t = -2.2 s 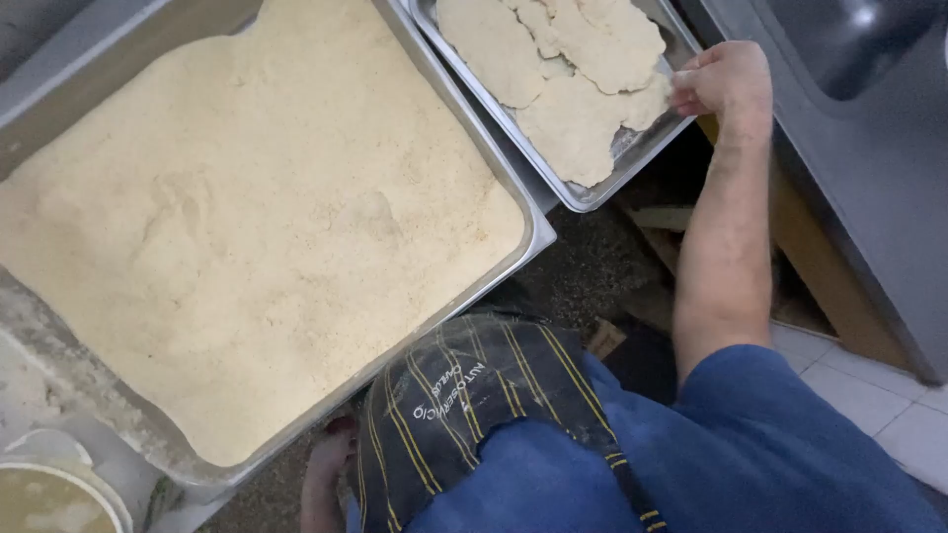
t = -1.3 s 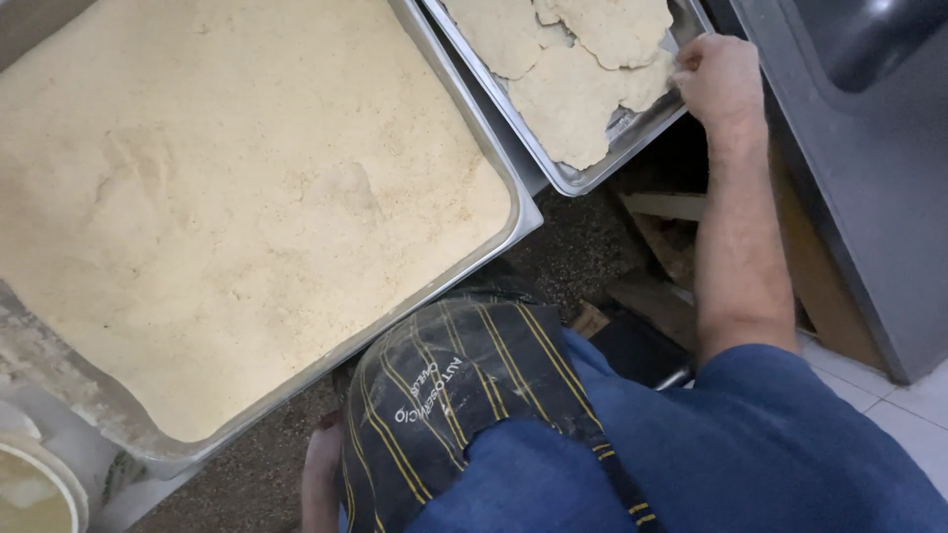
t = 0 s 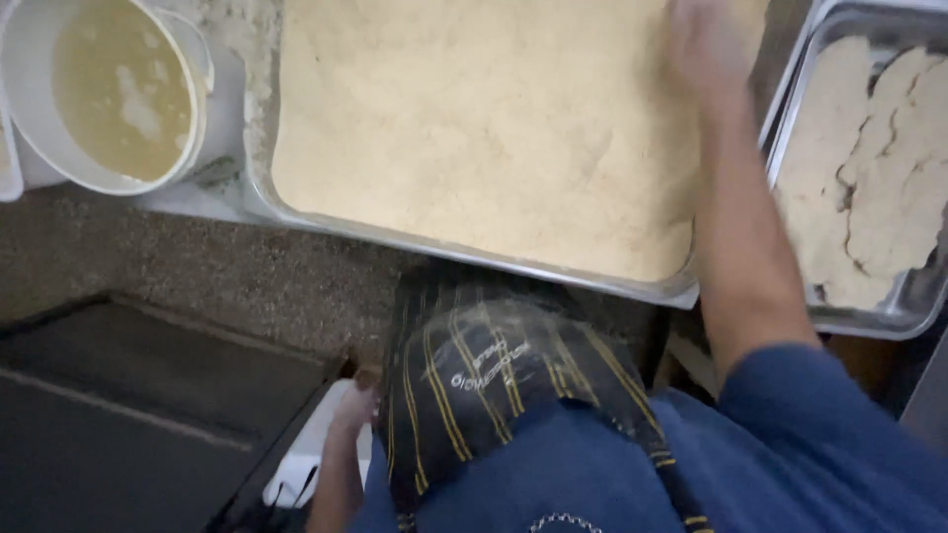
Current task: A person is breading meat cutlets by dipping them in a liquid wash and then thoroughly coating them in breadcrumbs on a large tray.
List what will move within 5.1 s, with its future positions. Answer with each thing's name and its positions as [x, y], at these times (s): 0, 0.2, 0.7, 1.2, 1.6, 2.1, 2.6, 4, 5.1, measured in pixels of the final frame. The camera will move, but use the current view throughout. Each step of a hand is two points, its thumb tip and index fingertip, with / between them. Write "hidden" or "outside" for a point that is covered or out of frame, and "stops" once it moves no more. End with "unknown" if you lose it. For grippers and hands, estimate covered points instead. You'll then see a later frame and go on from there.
breaded oblong cutlet: hidden hidden hidden hidden hidden hidden hidden [571, 135] [478, 56]
left hand: [381, 375]/[384, 398] [384, 381]/[386, 384] [338, 367]/[346, 351] [434, 420]/[446, 404] [442, 376]/[437, 394] [439, 404]/[445, 415] [430, 411]/[433, 413] [398, 386]/[409, 394] [286, 173]/[267, 178]
right hand: [683, 5]/[686, 11] [624, 112]/[628, 56] [492, 140]/[513, 64] [474, 234]/[466, 167] [492, 245]/[473, 194] [543, 173]/[546, 100] [475, 152]/[476, 68] [600, 144]/[604, 119] [596, 34]/[607, 15]

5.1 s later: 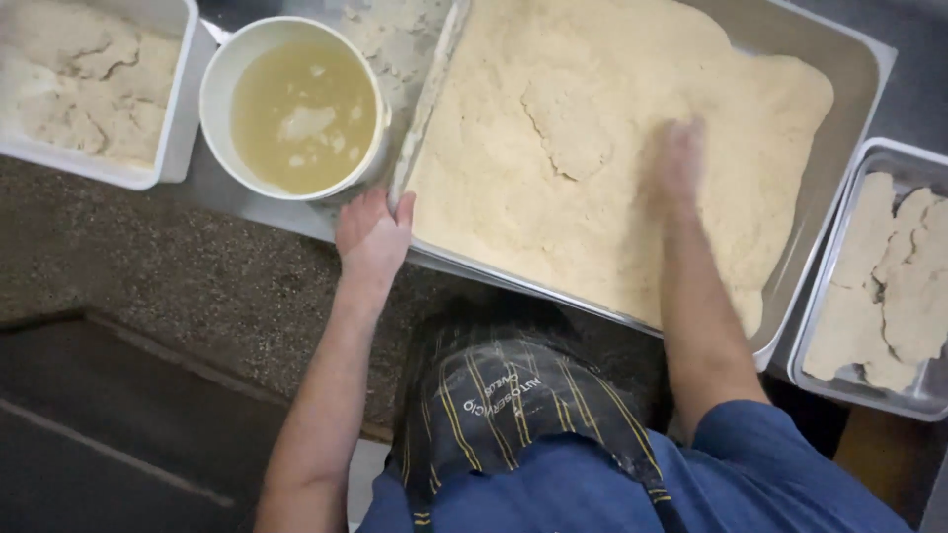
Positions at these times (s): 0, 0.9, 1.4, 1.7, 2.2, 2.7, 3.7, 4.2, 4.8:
breaded oblong cutlet: [566, 130] hidden hidden hidden hidden hidden [631, 51] [703, 149] [782, 259]
left hand: [415, 193]/[388, 197] [415, 176]/[391, 181] [416, 170]/[395, 178] [411, 170]/[395, 184] [402, 172]/[390, 183] [412, 177]/[393, 180] [418, 165]/[409, 180] [384, 169]/[370, 170] [238, 202]/[220, 226]
right hand: [673, 128]/[679, 116] [502, 69]/[516, 11] [511, 65]/outside [530, 107]/[555, 35] [567, 101]/[594, 41] [488, 85]/[494, 31] [649, 62]/[643, 66] unknown

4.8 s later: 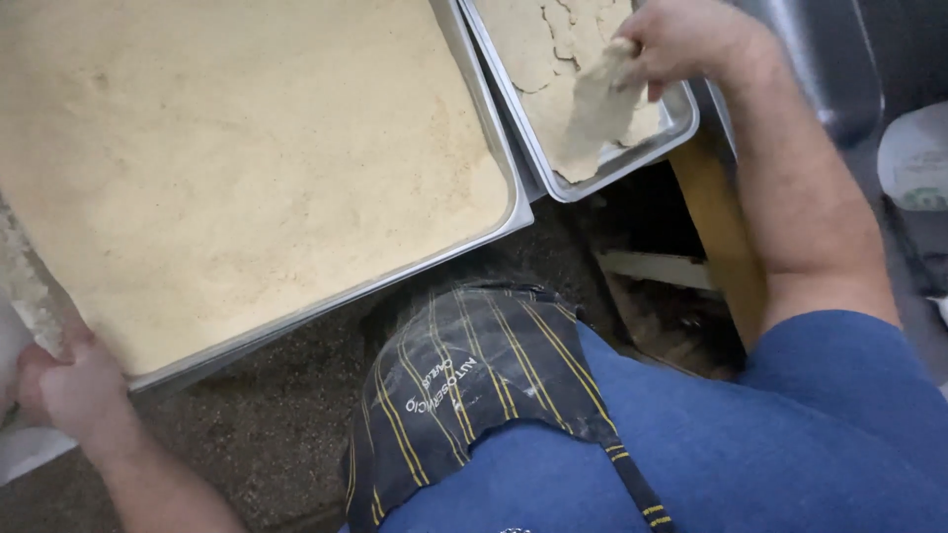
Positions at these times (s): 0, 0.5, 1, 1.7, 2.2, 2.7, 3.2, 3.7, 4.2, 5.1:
breaded oblong cutlet: [600, 107] [547, 137] [689, 142] stops
left hand: [70, 327]/[70, 361] [16, 333]/[28, 388] outside [233, 194]/[222, 215] [263, 197]/[240, 216] [246, 197]/[234, 217] [253, 195]/[226, 202] [269, 212]/[241, 218] [262, 203]/[236, 211] [254, 204]/[242, 218]
right hand: [614, 87]/[620, 74] [540, 115]/[556, 86] [549, 77]/[542, 67] [355, 170]/[331, 144] [488, 143]/[490, 102] [340, 72]/[324, 36] [475, 123]/[479, 121] [489, 177]/[483, 152] [429, 153]/[463, 151] [414, 114]/[399, 94]

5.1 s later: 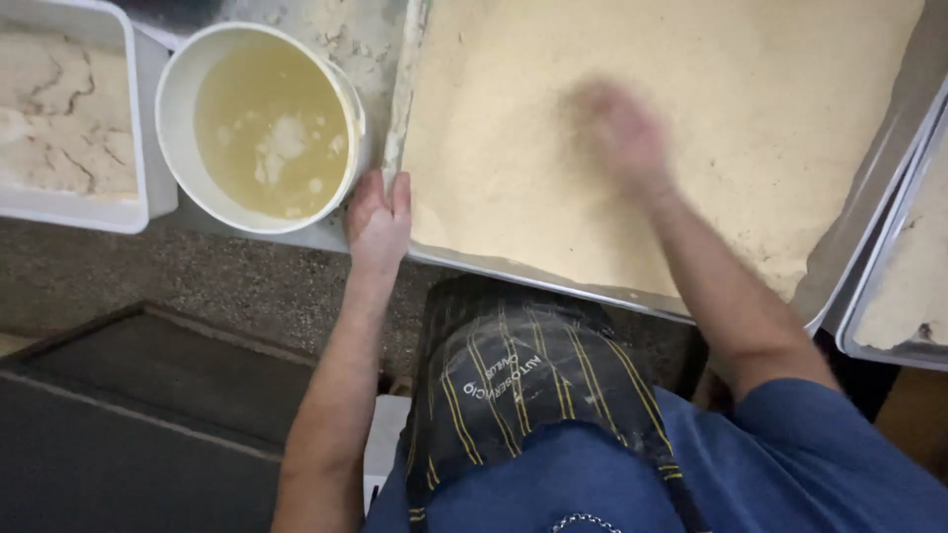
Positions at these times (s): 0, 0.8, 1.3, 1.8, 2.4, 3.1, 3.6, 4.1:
left hand: [408, 176]/[390, 178] [404, 175]/[394, 169] [405, 175]/[397, 166] [400, 168]/[373, 164] [397, 169]/[384, 169] [273, 364]/[276, 363] [251, 294]/[261, 300] [278, 342]/[288, 332]
right hand: [595, 130]/[591, 102] outside [673, 31]/[696, 19] [608, 214]/[608, 182] [431, 188]/[416, 156] [607, 111]/[622, 69] [600, 66]/[591, 57] [553, 58]/[546, 56]

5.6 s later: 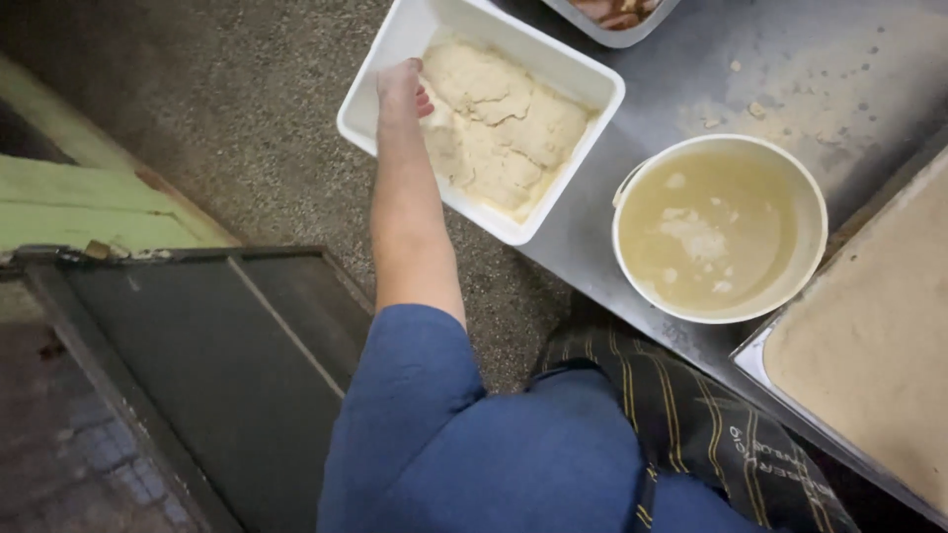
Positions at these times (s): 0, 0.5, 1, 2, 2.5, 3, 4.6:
breaded rounded cutlet: [459, 74] [466, 57] [529, 37] [699, 215] [728, 219] outside outside
left hand: [420, 62]/[418, 77] [461, 44]/[441, 42] [530, 36]/[522, 15] [717, 235]/[712, 218] [736, 244]/[706, 223] outside [939, 266]/[944, 242]

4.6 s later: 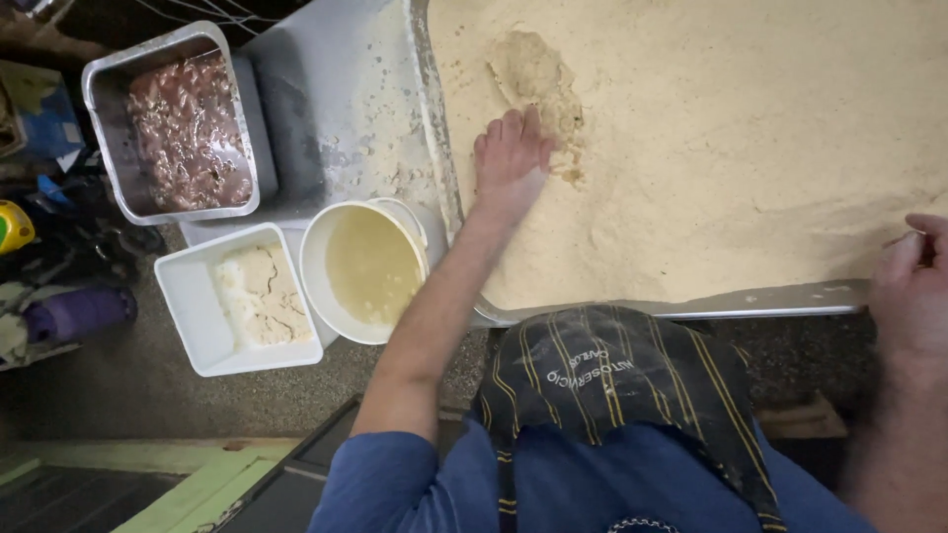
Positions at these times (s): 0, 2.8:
breaded rounded cutlet: [530, 74] [544, 92]
left hand: [539, 142]/[527, 124] [550, 85]/[573, 81]

